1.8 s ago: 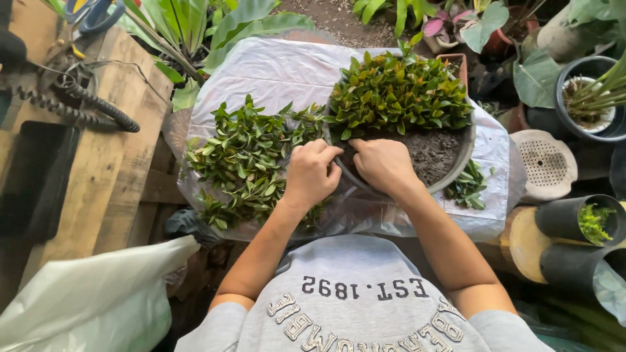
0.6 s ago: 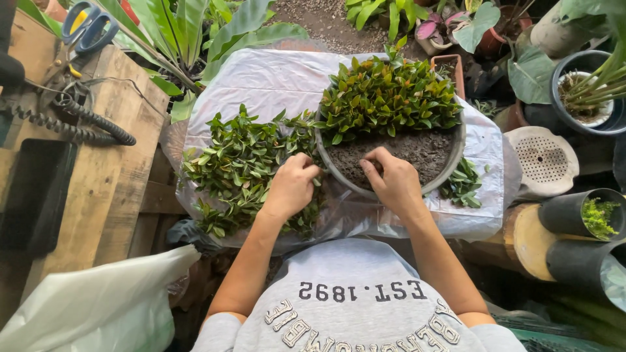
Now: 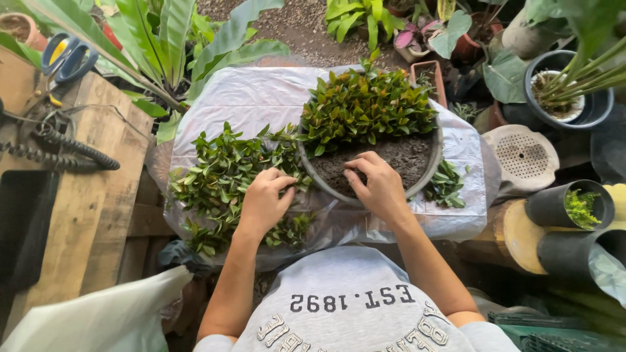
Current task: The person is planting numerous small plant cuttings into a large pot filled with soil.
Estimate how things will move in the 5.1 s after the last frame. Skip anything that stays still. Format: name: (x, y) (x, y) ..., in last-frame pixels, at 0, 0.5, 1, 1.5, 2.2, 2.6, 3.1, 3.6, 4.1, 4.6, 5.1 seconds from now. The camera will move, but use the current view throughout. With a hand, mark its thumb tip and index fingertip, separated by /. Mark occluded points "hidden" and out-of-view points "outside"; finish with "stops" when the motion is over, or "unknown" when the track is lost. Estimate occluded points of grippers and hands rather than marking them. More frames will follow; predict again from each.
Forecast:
small yellow-green plant cutting: hidden (338, 146) (358, 135) (359, 132) (356, 130) (368, 134) (359, 131) (361, 131) (347, 134) (358, 134) (367, 141)
left hand: (292, 189)/(293, 181) (350, 154)/(349, 150) (361, 137)/(360, 134) (365, 135)/(359, 130) (361, 138)/(354, 138) (359, 143)/(361, 134) (361, 139)/(358, 141) (362, 139)/(356, 139) (352, 131)/(350, 135) (363, 141)/(356, 143) (368, 149)/(364, 142)
right hand: (348, 173)/(348, 166) (359, 163)/(358, 149) (368, 152)/(371, 145) (372, 147)/(372, 143) (365, 144)/(366, 138) (369, 142)/(371, 140) (371, 148)/(369, 144) (378, 149)/(373, 148) (378, 160)/(381, 160) (456, 159)/(451, 151) (410, 155)/(408, 148)

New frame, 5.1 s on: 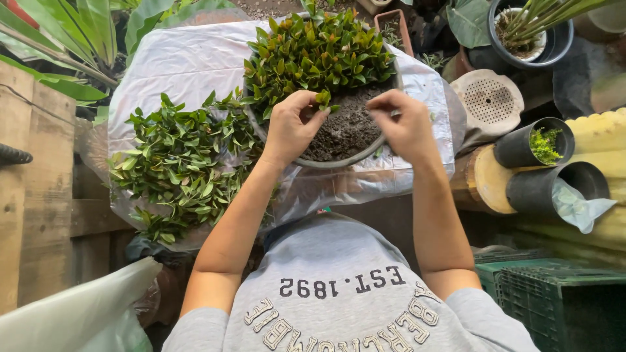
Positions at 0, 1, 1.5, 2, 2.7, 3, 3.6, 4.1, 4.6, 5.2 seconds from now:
small yellow-green plant cutting: (324, 100) (397, 64) (377, 69) (365, 74) (356, 80) (356, 80) (358, 79) hidden hidden hidden
left hand: (327, 109)/(322, 101) (355, 114)/(362, 92) (345, 106)/(352, 82) (345, 107)/(350, 86) (345, 107)/(344, 99) (345, 108)/(342, 103) (345, 111)/(347, 96) (345, 112)/(346, 100) (345, 111)/(345, 103) (344, 115)/(345, 107)
right hand: (373, 112)/(371, 104) (392, 73)/(395, 66) (371, 76)/(375, 70) (365, 79)/(367, 71) (361, 84)/(361, 77) (359, 86)/(362, 78) (375, 101)/(371, 99) (369, 102)/(363, 94) (367, 106)/(361, 98) (368, 106)/(361, 99)

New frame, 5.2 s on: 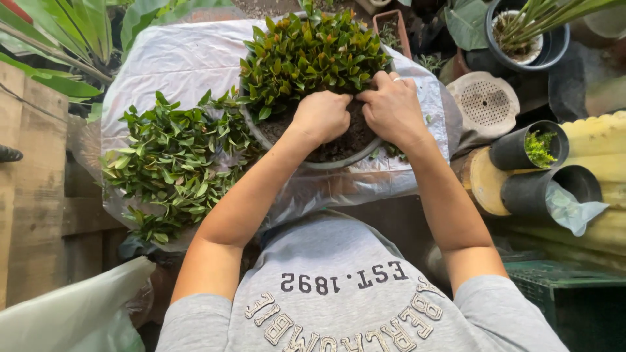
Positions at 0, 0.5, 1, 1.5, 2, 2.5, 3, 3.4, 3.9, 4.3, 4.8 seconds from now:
long-leaved green plant cutting: hidden hidden hidden hidden hidden (204, 141) (297, 131) (305, 116) (286, 102) (300, 115) (289, 109)
left hand: (343, 113)/(344, 106) (340, 111)/(341, 104) (342, 111)/(339, 108) (349, 122)/(351, 95) (219, 142)/(213, 136) (212, 134)/(209, 129) (281, 126)/(286, 123) (321, 123)/(317, 109) (303, 104)/(298, 101) (317, 111)/(311, 112) (310, 109)/(302, 109)
right hand: (367, 105)/(360, 98) (365, 108)/(360, 99) (365, 107)/(359, 98) (366, 108)/(362, 99) (335, 126)/(340, 118) (321, 133)/(320, 123) (319, 135)/(311, 109) (329, 124)/(329, 106) (343, 117)/(340, 113) (332, 114)/(335, 112) (399, 100)/(407, 97)

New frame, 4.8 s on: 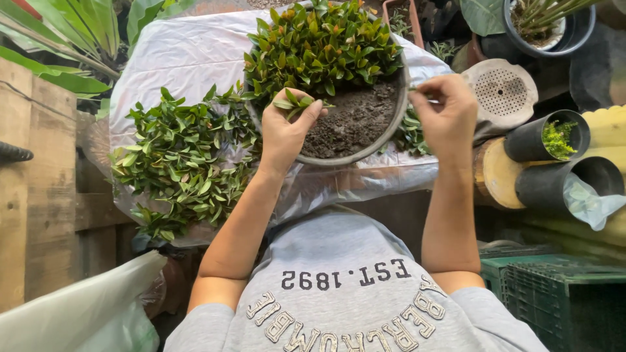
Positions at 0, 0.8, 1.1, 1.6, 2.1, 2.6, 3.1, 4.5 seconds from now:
long-leaved green plant cutting: (296, 104) (325, 120) (340, 119) (364, 102) (388, 104) (419, 72) (390, 61) (387, 74)
left hand: (318, 103)/(310, 103) (342, 129)/(334, 118) (343, 136)/(340, 119) (354, 132)/(354, 123) (365, 135)/(368, 125) (362, 113)/(372, 94) (359, 109)/(363, 81) (360, 113)/(365, 88)
right hand: (412, 92)/(420, 89) (381, 122)/(376, 108) (353, 134)/(350, 117) (362, 125)/(371, 104) (381, 125)/(384, 105) (407, 81)/(408, 72) (384, 71)/(387, 57) (399, 98)/(396, 93)

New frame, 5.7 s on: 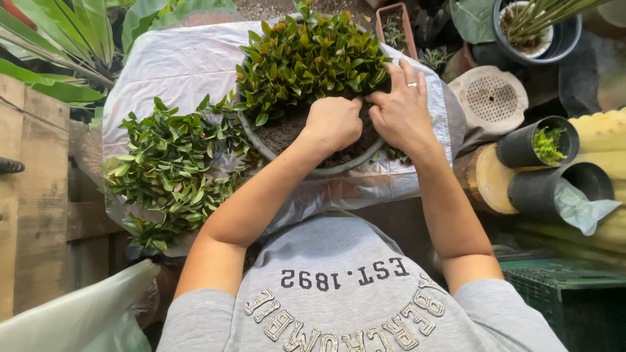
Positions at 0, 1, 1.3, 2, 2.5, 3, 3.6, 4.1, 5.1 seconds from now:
small reddish-green plant cutting: hidden hidden hidden hidden hidden hidden (253, 166) (303, 139) (342, 142)
left hand: (354, 118)/(354, 108) (352, 118)/(351, 108) (351, 117)/(350, 103) (331, 156)/(333, 147) (234, 158)/(244, 139) (255, 178)/(250, 168) (249, 172)/(248, 162) (299, 151)/(294, 137) (317, 160)/(319, 148)
right hand: (376, 108)/(368, 100) (373, 106)/(366, 97) (372, 105)/(365, 98) (344, 121)/(344, 114) (324, 137)/(322, 125) (321, 139)/(319, 128) (313, 148)/(309, 138) (308, 163)/(309, 142) (337, 152)/(339, 141)

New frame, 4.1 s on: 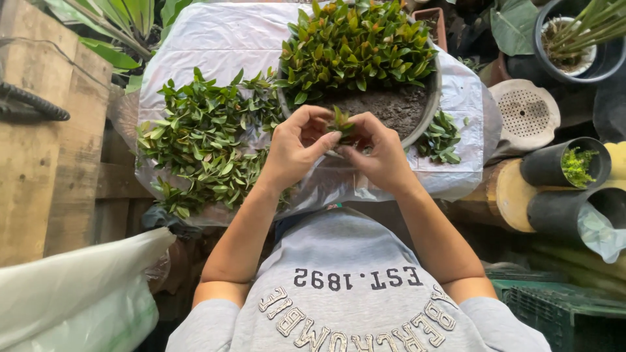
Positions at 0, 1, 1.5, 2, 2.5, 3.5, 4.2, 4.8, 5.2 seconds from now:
small reddish-green plant cutting: (340, 124) (379, 133) (370, 87) (344, 82) (339, 83) stops
left hand: (335, 136)/(332, 121) (351, 147)/(354, 136) (330, 129)/(334, 116) (329, 125)/(328, 109) (330, 124)/(328, 114) stops
right hand: (340, 150)/(345, 128) (370, 143)/(374, 132) (364, 96)/(372, 92) (348, 89)/(352, 85) (344, 93)/(350, 89) (364, 108)/(356, 105) (351, 113)/(350, 111) (349, 111)/(351, 111) (349, 113)/(346, 108)

